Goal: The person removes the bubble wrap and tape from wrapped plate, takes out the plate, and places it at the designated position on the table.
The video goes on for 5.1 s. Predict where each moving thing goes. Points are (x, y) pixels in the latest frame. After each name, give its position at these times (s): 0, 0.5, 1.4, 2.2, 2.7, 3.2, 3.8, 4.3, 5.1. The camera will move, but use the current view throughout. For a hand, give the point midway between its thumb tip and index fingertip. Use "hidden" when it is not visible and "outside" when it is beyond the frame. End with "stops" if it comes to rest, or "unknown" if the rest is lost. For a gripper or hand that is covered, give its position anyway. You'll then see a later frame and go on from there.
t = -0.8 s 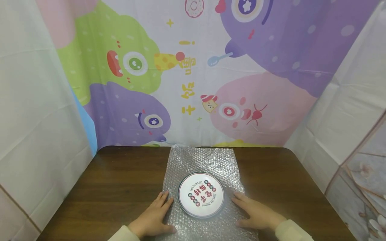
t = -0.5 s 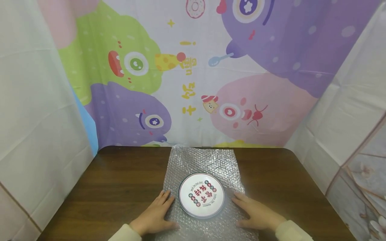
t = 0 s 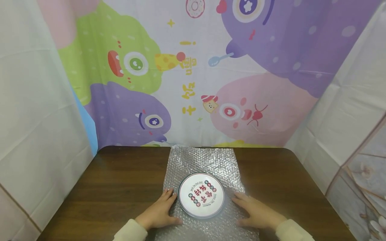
white plate with red lettering: (201, 195) (201, 195) (201, 195) (202, 195) (202, 195) (202, 192) (224, 177) (250, 171) (276, 182)
right hand: (230, 205) (229, 177) (215, 175) (218, 186) (218, 186) (219, 183) (239, 170) (264, 166) (291, 178)

